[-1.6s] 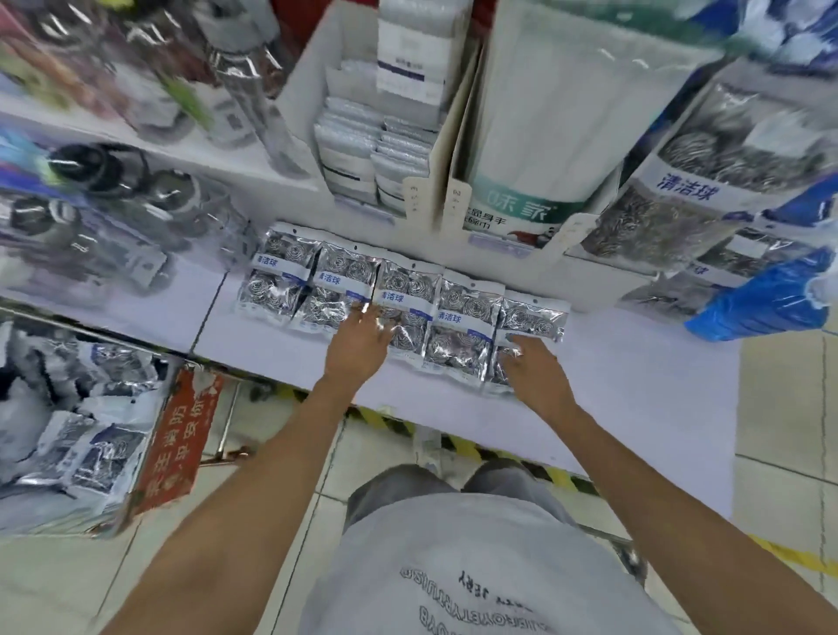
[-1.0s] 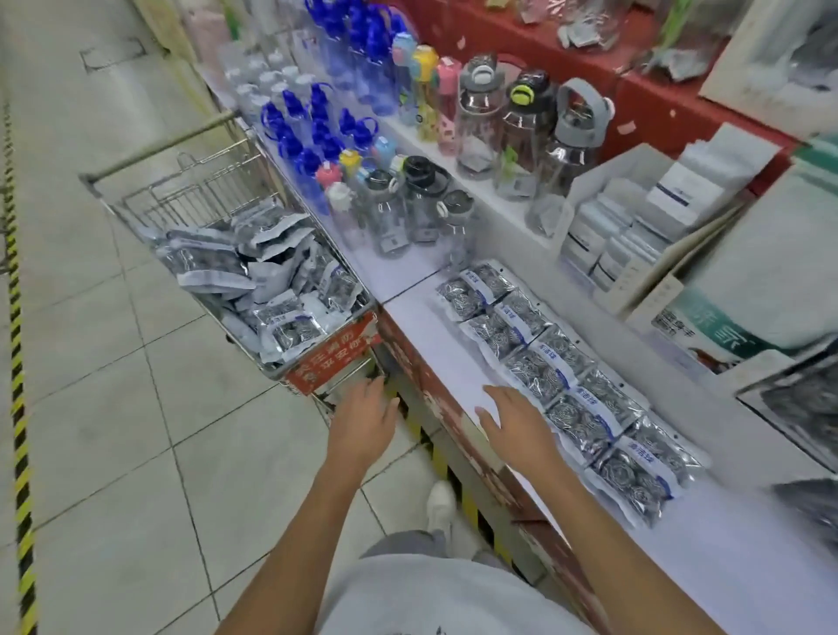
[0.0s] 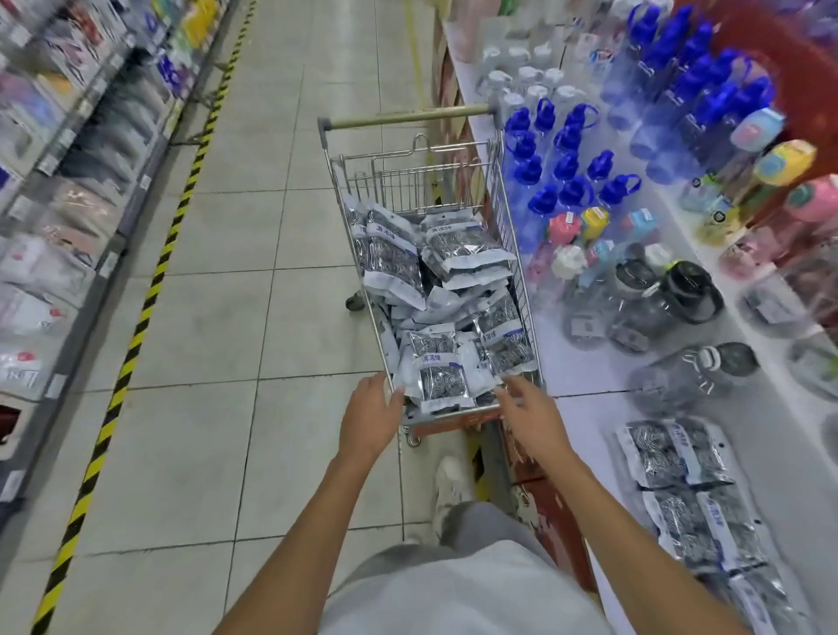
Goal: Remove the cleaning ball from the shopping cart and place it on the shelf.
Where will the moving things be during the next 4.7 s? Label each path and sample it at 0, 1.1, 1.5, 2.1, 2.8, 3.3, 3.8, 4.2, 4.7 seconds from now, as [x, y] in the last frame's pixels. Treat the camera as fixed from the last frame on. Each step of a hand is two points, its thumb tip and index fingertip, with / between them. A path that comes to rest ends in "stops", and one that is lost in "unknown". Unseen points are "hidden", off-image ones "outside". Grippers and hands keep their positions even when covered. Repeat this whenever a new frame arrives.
large pack of steel scourers: [392, 262] [392, 259] [394, 269] [383, 277] [426, 342] [513, 478] outside outside outside
large pack of steel scourers: [462, 246] [458, 244] [457, 255] [479, 257] [526, 404] outside outside outside outside
left hand: [398, 385]/[384, 371] [390, 246]/[365, 242] [392, 256]/[382, 251] [386, 263]/[377, 254] [402, 335]/[402, 318] [505, 514]/[512, 463] outside outside outside
right hand: [497, 390]/[502, 377] [464, 229]/[484, 234] [459, 243]/[482, 246] [482, 245]/[514, 240] [519, 404]/[568, 406] outside outside outside outside

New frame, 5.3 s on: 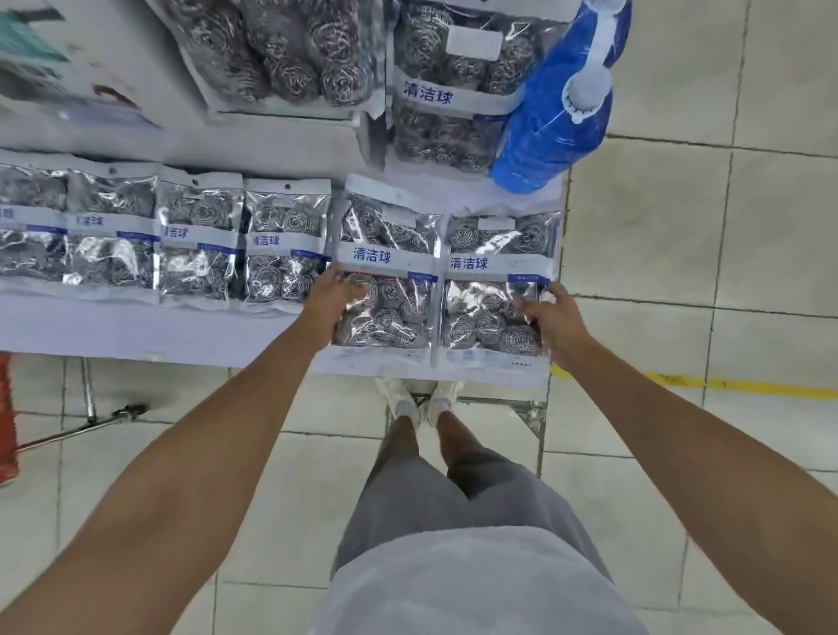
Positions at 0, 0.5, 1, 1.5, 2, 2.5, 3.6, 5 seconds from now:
large pack of steel scourers: [386, 275] [386, 273] [387, 273] [391, 248] stops
large pack of steel scourers: [495, 288] [495, 286] [494, 280] [501, 261] stops
left hand: [369, 293]/[350, 268] [364, 285]/[338, 256] [367, 302]/[347, 273] [264, 409]/[242, 397] outside outside outside outside
right hand: [510, 307]/[532, 289] [514, 291]/[535, 287] [504, 313]/[518, 292] [357, 363]/[346, 311] [8, 597]/[26, 519] outside outside outside

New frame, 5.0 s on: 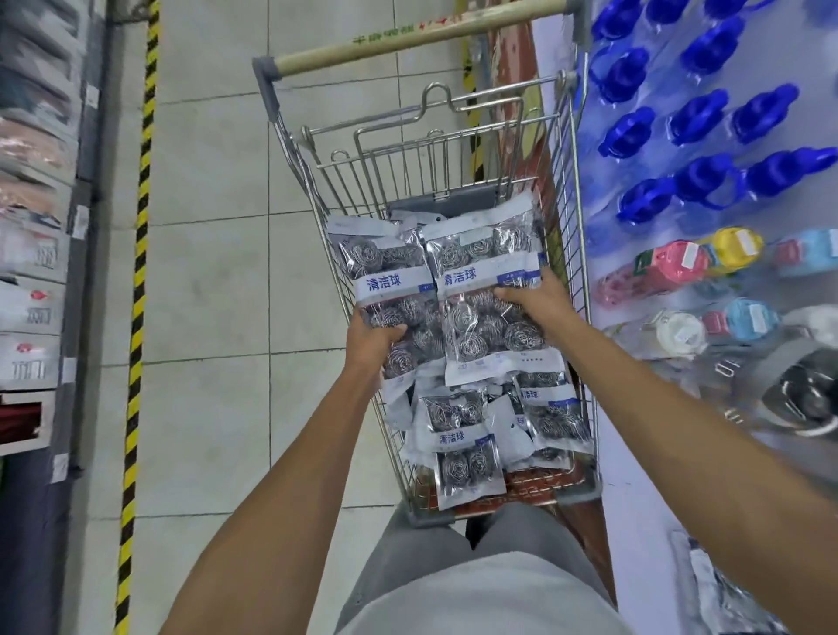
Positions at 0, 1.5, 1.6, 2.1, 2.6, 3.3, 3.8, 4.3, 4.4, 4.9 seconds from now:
large pack of steel scourers: [390, 301] outside outside outside outside outside outside outside outside [736, 618]
large pack of steel scourers: [491, 291] outside outside outside outside outside outside outside outside outside
left hand: [406, 335]/[381, 303] outside outside outside outside outside outside outside outside outside
right hand: [499, 293]/[529, 271] outside outside outside outside outside outside outside outside outside

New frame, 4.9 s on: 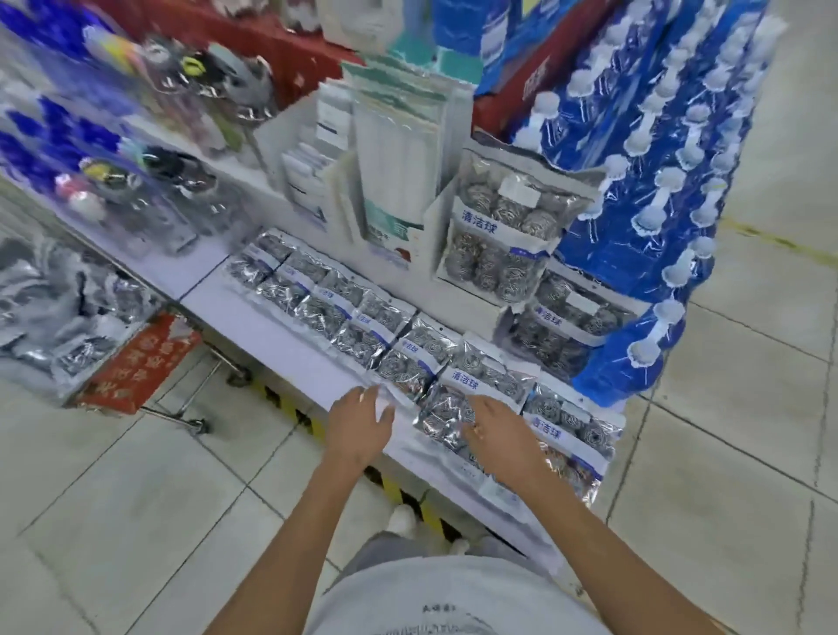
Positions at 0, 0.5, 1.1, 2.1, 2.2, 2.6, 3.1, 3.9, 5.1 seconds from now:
large pack of steel scourers: hidden [0, 304] [0, 304] [0, 304] [0, 304] outside outside outside [113, 401]
large pack of steel scourers: hidden [57, 267] [57, 267] [57, 267] [57, 267] [54, 266] [48, 265] outside [202, 482]
left hand: [390, 405]/[375, 389] [187, 461]/[176, 455] [2, 432]/outside outside outside outside outside outside [97, 411]/[141, 372]
right hand: [460, 421]/[467, 396] [227, 406]/[241, 377] [86, 389]/[106, 372] outside/[10, 244] outside/[14, 237] [20, 255]/[44, 244] [22, 262]/[40, 250] outside [184, 503]/[242, 501]

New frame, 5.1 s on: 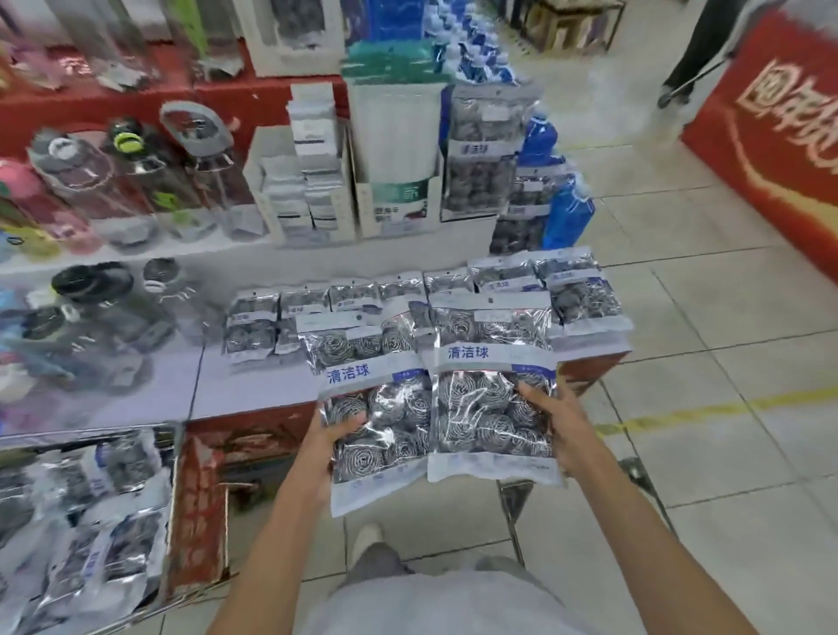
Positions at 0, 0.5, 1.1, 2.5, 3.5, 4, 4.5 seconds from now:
large pack of steel scourers: [371, 399] [489, 340] [532, 278] [535, 263] [554, 240] [554, 240] hidden
large pack of steel scourers: [492, 386] [601, 346] [618, 281] [590, 264] [619, 228] [619, 228] hidden
left hand: [372, 409]/[340, 391] [481, 346]/[451, 332] [524, 292]/[501, 295] [520, 287]/[489, 290] [488, 304]/[462, 319] [432, 425]/[402, 445] [286, 502]/[259, 528]
right hand: [515, 384]/[531, 368] [622, 343]/[627, 334] [635, 281]/[637, 277] [599, 273]/[607, 269] [531, 270]/[509, 263] [444, 345]/[418, 345] [325, 408]/[307, 407]

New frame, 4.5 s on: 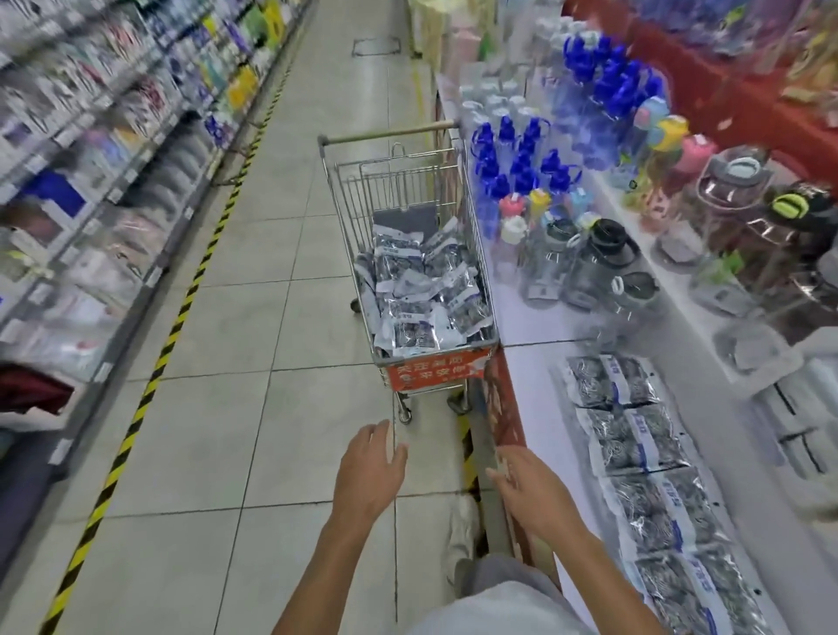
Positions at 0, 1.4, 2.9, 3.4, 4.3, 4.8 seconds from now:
small pack of steel scourers: [411, 329] [410, 324] [511, 345] [585, 357] [616, 368] [617, 365]
small pack of steel scourers: [466, 308] [457, 306] [592, 425] [634, 446] [642, 430] [642, 421]
left hand: [401, 439]/[388, 419] [411, 317]/[393, 322] [516, 337]/[508, 330] [585, 356]/[584, 351] [611, 368]/[609, 357] [614, 367]/[613, 354]
right hand: [491, 469]/[496, 449] [448, 293]/[466, 288] [606, 403]/[618, 443] [646, 419]/[662, 478] [653, 426]/[664, 458] [655, 420]/[671, 457]

